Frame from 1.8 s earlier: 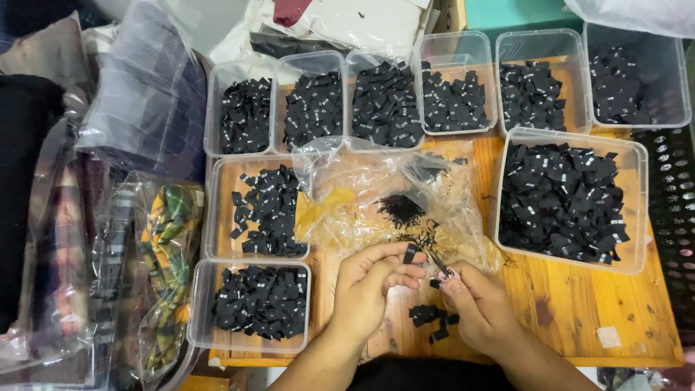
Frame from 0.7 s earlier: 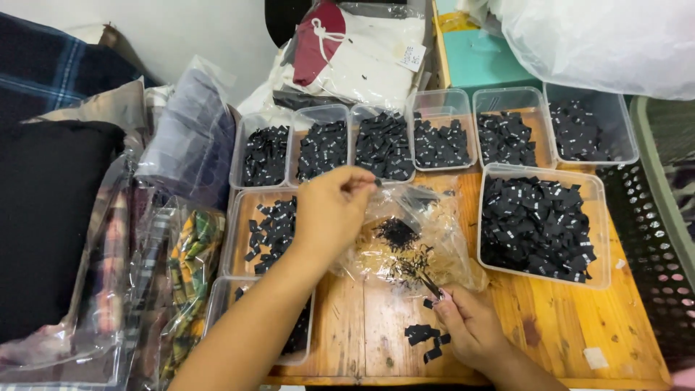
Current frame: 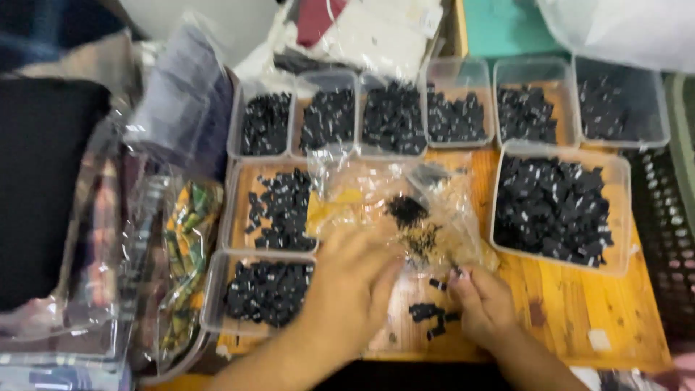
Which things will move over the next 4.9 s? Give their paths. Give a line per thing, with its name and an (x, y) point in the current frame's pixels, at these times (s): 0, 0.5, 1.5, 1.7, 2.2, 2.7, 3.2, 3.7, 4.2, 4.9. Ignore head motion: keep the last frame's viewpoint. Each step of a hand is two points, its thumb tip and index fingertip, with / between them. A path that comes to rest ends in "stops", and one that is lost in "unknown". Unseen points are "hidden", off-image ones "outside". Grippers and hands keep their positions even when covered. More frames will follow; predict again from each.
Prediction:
small metal thread snips: (456, 270) (455, 277) (454, 275) (449, 274) (432, 270) stops
small black fabric label: (435, 283) (435, 283) (419, 248) (415, 246) (413, 254) (415, 259) (419, 261) stops
left hand: (401, 264)/(409, 247) (422, 317)/(432, 294) (413, 257)/(421, 245) (414, 257)/(415, 243) (409, 258)/(412, 253) (408, 258)/(411, 259) (412, 260)/(415, 257) stops
right hand: (462, 280)/(453, 285) (458, 287)/(451, 297) (459, 289)/(449, 301) (455, 287)/(444, 297) (441, 283)/(437, 295) (438, 284)/(432, 293) (438, 285)/(433, 289) (439, 285)/(434, 288) (437, 284)/(435, 290) (438, 282)/(439, 292)

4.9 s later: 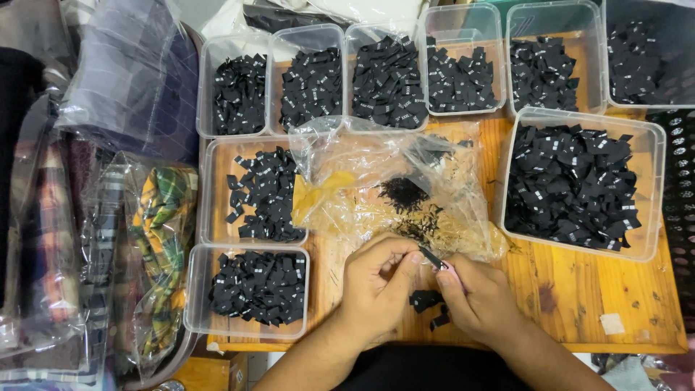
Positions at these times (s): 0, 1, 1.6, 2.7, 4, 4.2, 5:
small black fabric label: (424, 250) (413, 244) (402, 243) (410, 243) (415, 250) stops
left hand: (417, 254)/(422, 252) (413, 250)/(412, 240) (409, 248)/(414, 230) (408, 251)/(404, 234) stops

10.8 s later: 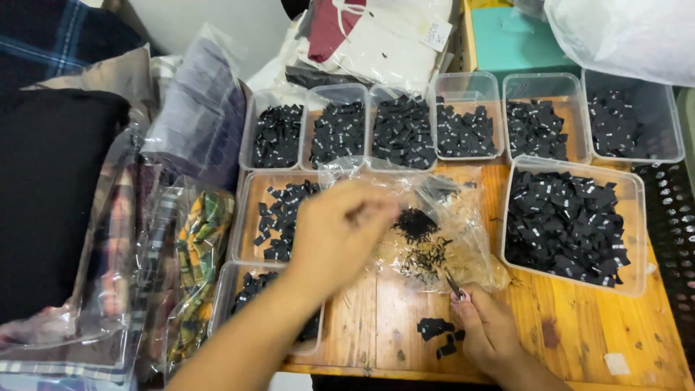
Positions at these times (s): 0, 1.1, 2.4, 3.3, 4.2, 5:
small metal thread snips: (455, 289) (451, 289) (455, 287) (453, 286) (455, 283) (448, 273)
left hand: (394, 207)/(399, 208) (281, 227)/(294, 202) (413, 302)/(423, 292) (424, 262)/(426, 255) (422, 262)/(415, 256) (418, 256)/(422, 244)
right hand: (465, 300)/(454, 312) (458, 298)/(451, 309) (461, 300)/(454, 317) (459, 296)/(452, 311) (461, 291)/(453, 307) (452, 284)/(448, 303)

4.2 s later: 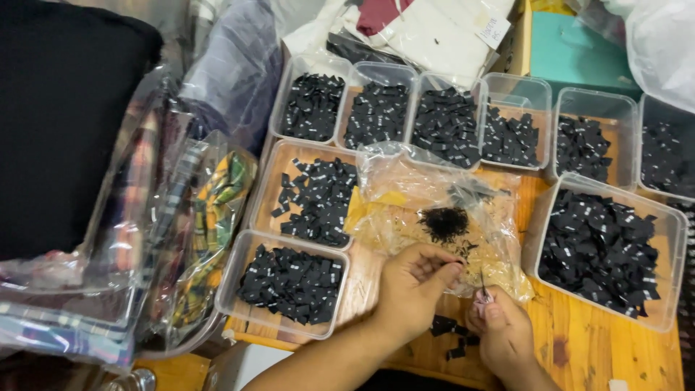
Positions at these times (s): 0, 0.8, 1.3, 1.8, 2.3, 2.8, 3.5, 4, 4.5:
small metal thread snips: (484, 293) (477, 282) (470, 283) stops
left hand: (460, 269)/(455, 262) (457, 262)/(464, 250) (459, 264)/(463, 256) (457, 266)/(463, 267) (461, 269)/(464, 273) stops
right hand: (491, 302)/(477, 317) (483, 295)/(473, 312) (479, 299)/(467, 307) (478, 299)/(468, 308) (477, 299)/(468, 310) (475, 297)/(468, 308) (475, 297)/(467, 306) (479, 297)/(468, 312) (476, 298)/(468, 311)

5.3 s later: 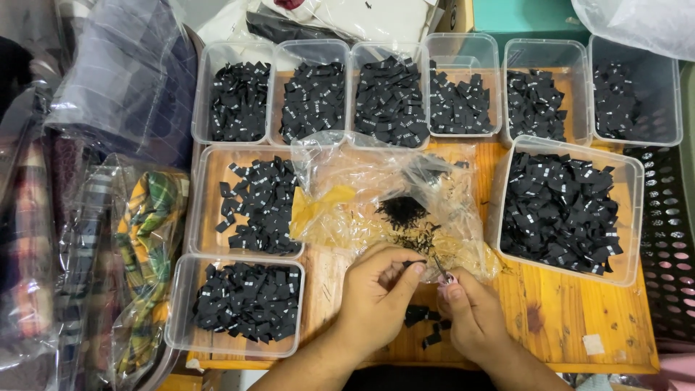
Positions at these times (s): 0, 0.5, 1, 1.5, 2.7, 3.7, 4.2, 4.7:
left hand: (420, 265)/(425, 258) (419, 269)/(415, 260) (414, 269)/(406, 269) (409, 258)/(414, 249) (412, 264)/(418, 262) (418, 269)/(422, 270) stops

